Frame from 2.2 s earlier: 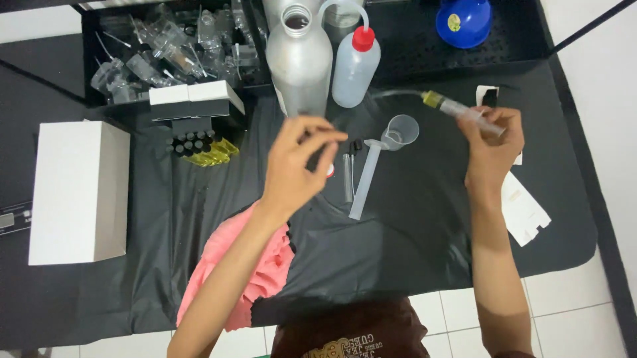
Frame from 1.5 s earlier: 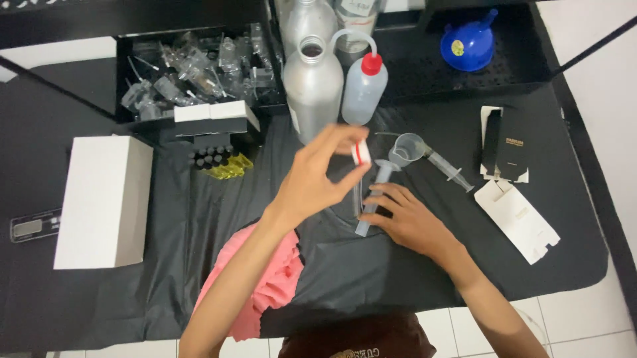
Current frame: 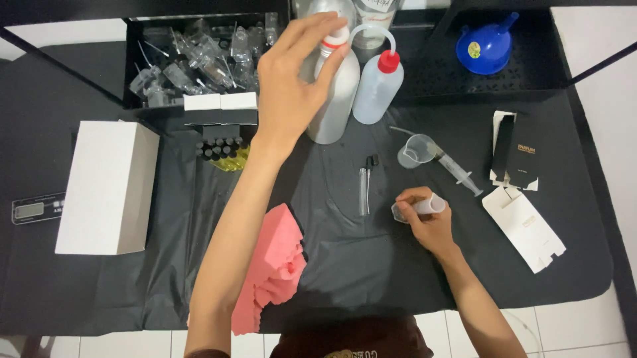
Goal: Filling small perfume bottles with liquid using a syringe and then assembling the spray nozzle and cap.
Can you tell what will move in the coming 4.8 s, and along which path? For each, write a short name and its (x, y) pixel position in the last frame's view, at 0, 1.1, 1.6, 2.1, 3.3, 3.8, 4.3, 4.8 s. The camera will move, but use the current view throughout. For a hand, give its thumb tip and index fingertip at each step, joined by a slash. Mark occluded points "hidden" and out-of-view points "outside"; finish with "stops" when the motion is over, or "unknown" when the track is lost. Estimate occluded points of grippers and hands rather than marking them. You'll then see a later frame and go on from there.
plastic syringe with tube: (454, 168) (454, 168) (455, 149) (475, 134) (492, 70) (529, 57) (543, 52) (511, 62)
plastic graduated cylinder: (420, 207) (351, 182) (341, 188) (344, 181) (344, 181) (393, 165) (372, 143) (368, 125)
small clear beaker: (416, 151) (416, 151) (416, 151) (422, 148) (302, 169) hidden hidden hidden
left hand: (344, 46)/(344, 23) (341, 163)/(345, 163) (347, 170)/(321, 163) (424, 164)/(419, 131) (361, 163)/(326, 159) (405, 155)/(392, 131) (388, 140)/(387, 121) (384, 124)/(379, 111)
right hand: (402, 202)/(400, 200) (383, 188)/(393, 181) (447, 160)/(448, 135) (469, 140)/(485, 128) (531, 53)/(558, 14) (579, 53)/(629, 9) (599, 55)/(577, 54) (561, 63)/(602, 29)

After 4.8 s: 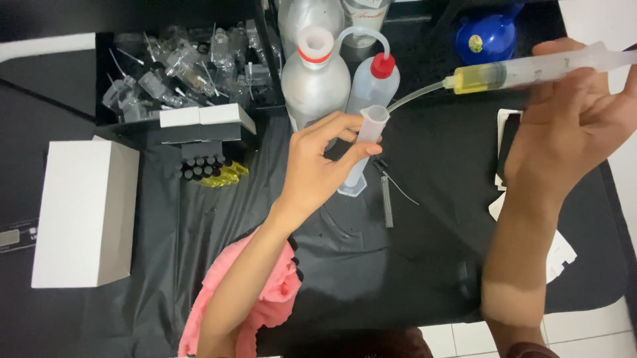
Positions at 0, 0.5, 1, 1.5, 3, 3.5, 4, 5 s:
plastic syringe with tube: (526, 72) (525, 76) (517, 78) (497, 83) (472, 87) (466, 88) (465, 89) (459, 94)
plastic graduated cylinder: (362, 151) (363, 153) (360, 148) (354, 137) (346, 133) stops
left hand: (381, 148)/(374, 132) (382, 150)/(375, 135) (380, 148)/(366, 137) (371, 142)/(360, 127) (360, 134)/(352, 128) (356, 134)/(352, 124) (357, 136)/(353, 124) (361, 138)/(351, 129)
right hand: (585, 72)/(636, 31) (583, 81)/(629, 42) (577, 76)/(626, 36) (536, 71)/(588, 36) (505, 89)/(558, 37) (500, 83)/(539, 46) (500, 93)/(541, 46) (493, 95)/(535, 54)

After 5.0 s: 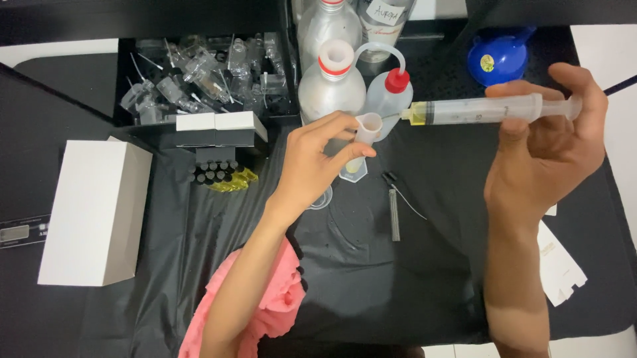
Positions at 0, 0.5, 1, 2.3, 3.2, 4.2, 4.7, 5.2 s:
plastic syringe with tube: (476, 110) (470, 112) (473, 111) (429, 171) (423, 178) stops
plastic graduated cylinder: (361, 145) (361, 145) (362, 144) (370, 157) (397, 165) (419, 175) (417, 172) (413, 176)
small clear beaker: (320, 197) (320, 197) (320, 197) hidden (323, 195) (363, 197) stops
left hand: (375, 149)/(366, 140) (373, 149)/(369, 139) (374, 149)/(368, 138) (388, 152)/(378, 145) (336, 230)/(337, 157) (358, 217)/(362, 187) (365, 220)/(370, 182) (362, 218)/(374, 178)
right hand: (510, 113)/(553, 75) (509, 117)/(542, 76) (512, 114)/(545, 78) (421, 161)/(427, 132) (406, 178)/(392, 154) (423, 188)/(403, 166) stops

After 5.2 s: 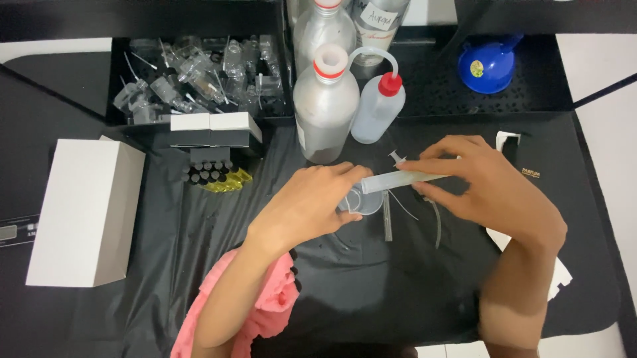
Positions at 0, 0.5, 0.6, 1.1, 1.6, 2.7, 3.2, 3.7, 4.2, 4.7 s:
plastic graduated cylinder: (406, 178) (411, 177) (413, 176) (423, 168) (440, 167) (439, 165) (432, 140) (434, 135) (438, 139) (438, 139)
small clear beaker: (361, 198) (355, 190) (356, 190) (361, 187) (369, 188) (370, 190) (354, 205) (365, 215) stops
left hand: (357, 218)/(368, 180) (354, 213)/(358, 178) (353, 213)/(360, 176) (357, 210)/(364, 174) (368, 213)/(376, 173) (369, 213)/(378, 177) (339, 221)/(357, 195) (348, 245)/(373, 203) (404, 211)/(392, 183) (416, 247)/(404, 216)
right hand: (418, 193)/(396, 166) (424, 194)/(398, 167) (425, 192)/(401, 165) (436, 182)/(414, 158) (450, 168)/(417, 157) (446, 172)/(422, 161) (436, 151)/(441, 137) (430, 149)/(439, 136) (431, 171)/(435, 155) (368, 152)/(362, 108)

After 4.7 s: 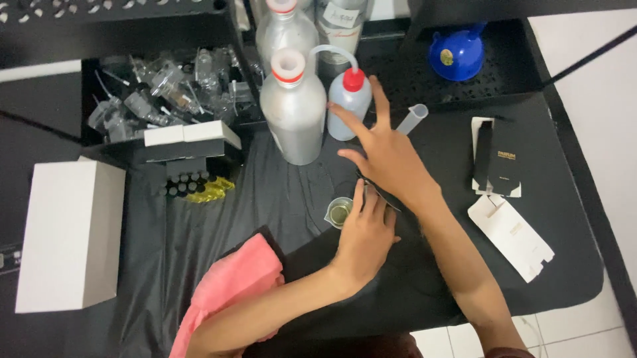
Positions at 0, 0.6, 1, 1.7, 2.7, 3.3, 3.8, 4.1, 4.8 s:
plastic graduated cylinder: (407, 123) (407, 123) (407, 123) (373, 155) (327, 147) (331, 143) stops
squeeze wash bottle with red cap: (349, 104) (381, 98) (513, 83) (454, 117) (423, 108) (425, 112) stops
left hand: (398, 239)/(383, 209) (417, 218)/(412, 211) (401, 172)/(386, 147) (381, 160)/(372, 144) (329, 147)/(340, 131) (338, 150)/(339, 124) stops
right hand: (341, 149)/(330, 107) (387, 123)/(394, 120) (514, 111)/(592, 57) (426, 130)/(472, 71) (378, 131)/(441, 57) (381, 123)/(430, 78) (378, 135)/(431, 84) stops

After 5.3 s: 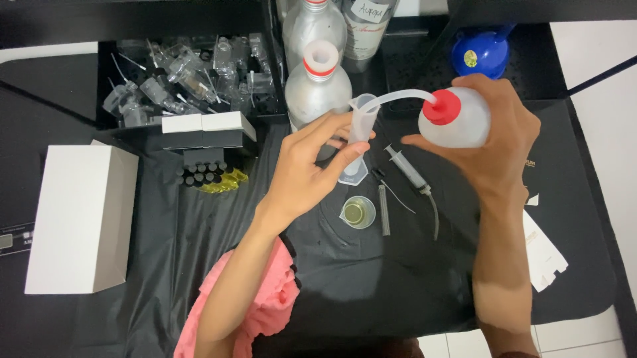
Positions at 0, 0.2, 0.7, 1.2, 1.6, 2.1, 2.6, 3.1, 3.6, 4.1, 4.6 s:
plastic graduated cylinder: (358, 139) (357, 139) (359, 139) (357, 138) (361, 139) (370, 148) (441, 186) (430, 159) (369, 157) stops
squeeze wash bottle with red cap: (455, 117) (454, 117) (451, 112) (450, 112) (432, 119) (437, 117) stops
left hand: (365, 146)/(368, 125) (363, 145)/(367, 124) (364, 144)/(367, 125) (362, 145)/(367, 120) (367, 148)/(368, 127) (377, 160)/(380, 133) (400, 184)/(404, 156) (351, 116)/(280, 61) (347, 117)/(299, 67) stops
right hand: (404, 136)/(461, 85) (405, 135)/(462, 86) (399, 141)/(461, 77) (427, 125)/(455, 68) (421, 131)/(460, 88) (457, 126)/(515, 66) (431, 165)/(445, 151) (432, 149)/(446, 130) (359, 153)/(366, 136) (355, 156)/(361, 136) (360, 159)/(366, 138)

